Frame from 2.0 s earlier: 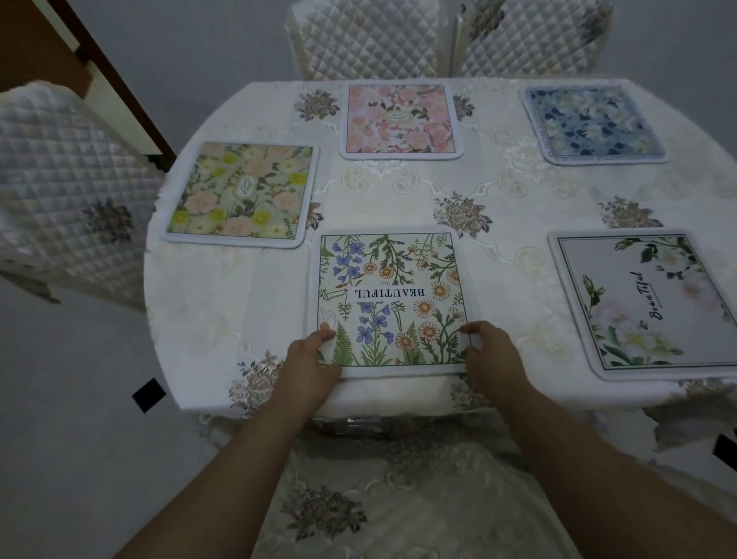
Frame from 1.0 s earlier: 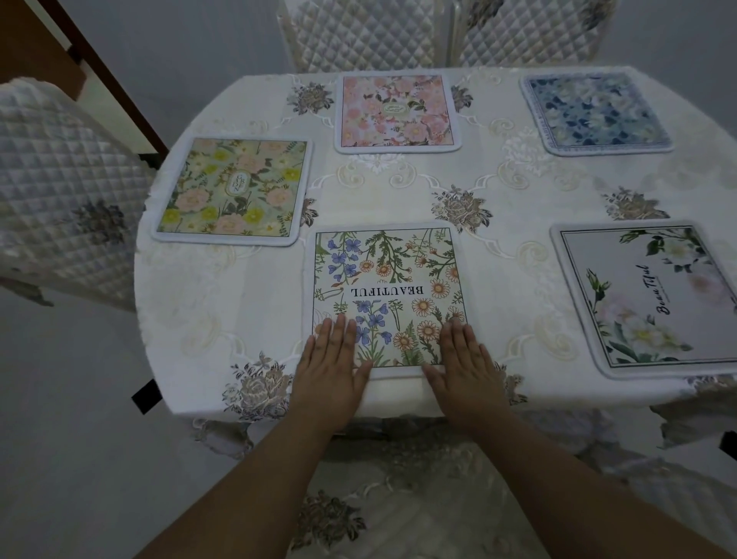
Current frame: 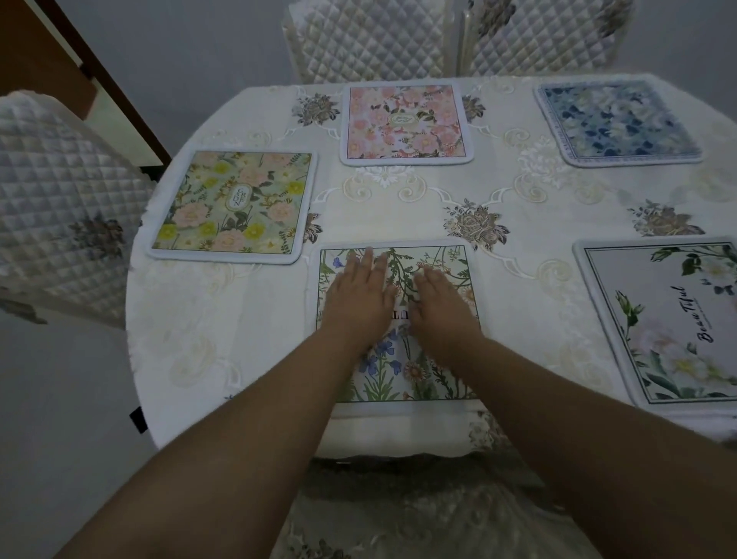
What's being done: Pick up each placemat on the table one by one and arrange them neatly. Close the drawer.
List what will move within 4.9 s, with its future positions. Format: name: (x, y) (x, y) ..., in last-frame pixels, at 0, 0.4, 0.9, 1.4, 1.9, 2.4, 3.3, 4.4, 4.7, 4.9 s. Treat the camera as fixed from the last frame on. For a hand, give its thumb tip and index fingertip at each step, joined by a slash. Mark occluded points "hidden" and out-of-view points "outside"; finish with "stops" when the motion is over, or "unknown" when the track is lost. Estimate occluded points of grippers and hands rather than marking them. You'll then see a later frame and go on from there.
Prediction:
left hand: (392, 283)/(381, 252) (389, 282)/(382, 252) (366, 286)/(339, 253) (364, 287)/(338, 262) (328, 258)/(303, 192) unknown
right hand: (410, 299)/(420, 268) (400, 279)/(408, 248) (432, 282)/(461, 254) (431, 274)/(457, 261) (421, 295)/(488, 203) unknown

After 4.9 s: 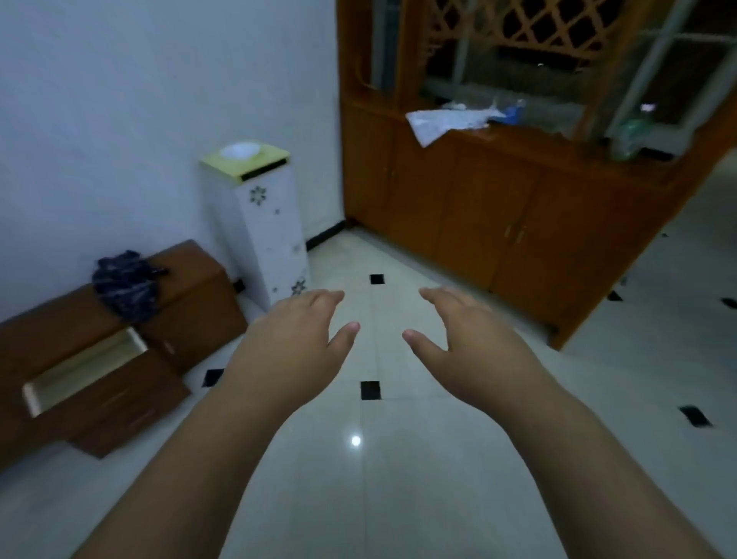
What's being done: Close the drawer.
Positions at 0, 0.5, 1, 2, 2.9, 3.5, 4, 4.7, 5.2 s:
left hand: (358, 316)/(343, 284) (152, 332)/(126, 313) outside outside outside (53, 374)/(44, 370) (55, 403)/(58, 403) (76, 405)/(57, 398) (76, 400)/(56, 393)
right hand: (403, 326)/(421, 280) (218, 314)/(221, 273) outside/(15, 257) outside (21, 293)/(29, 275) (93, 360)/(96, 347) (118, 365)/(118, 366) (117, 381)/(124, 363) (115, 376)/(120, 358)

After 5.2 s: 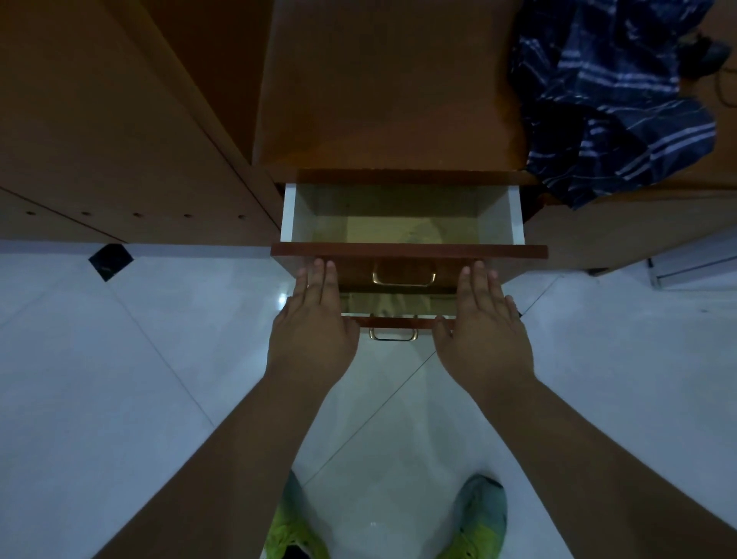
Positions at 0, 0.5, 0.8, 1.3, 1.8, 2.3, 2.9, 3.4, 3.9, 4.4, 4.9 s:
wooden drawer with brass handle: (405, 231) (404, 217) (402, 213) stops
wooden drawer with brass handle: (395, 310) (395, 310) (395, 310) (395, 310) (395, 310) (395, 310) (396, 282) (396, 273) (397, 270) (396, 264) (395, 257)
left hand: (352, 311)/(328, 259) (350, 272)/(329, 222) (352, 248)/(330, 196) (354, 242)/(334, 188) (348, 275)/(328, 226) (321, 329)/(330, 338) (320, 317)/(333, 318) (338, 302)/(344, 299) (352, 331)/(336, 298) (350, 312)/(337, 279) (352, 292)/(338, 259)
right hand: (441, 313)/(470, 266) (440, 270)/(467, 228) (438, 245)/(467, 204) (437, 235)/(467, 190) (438, 271)/(457, 246) (459, 322)/(453, 331) (448, 324)/(442, 312) (428, 320)/(429, 306) (427, 338)/(443, 301) (421, 312)/(445, 279) (414, 290)/(442, 261)

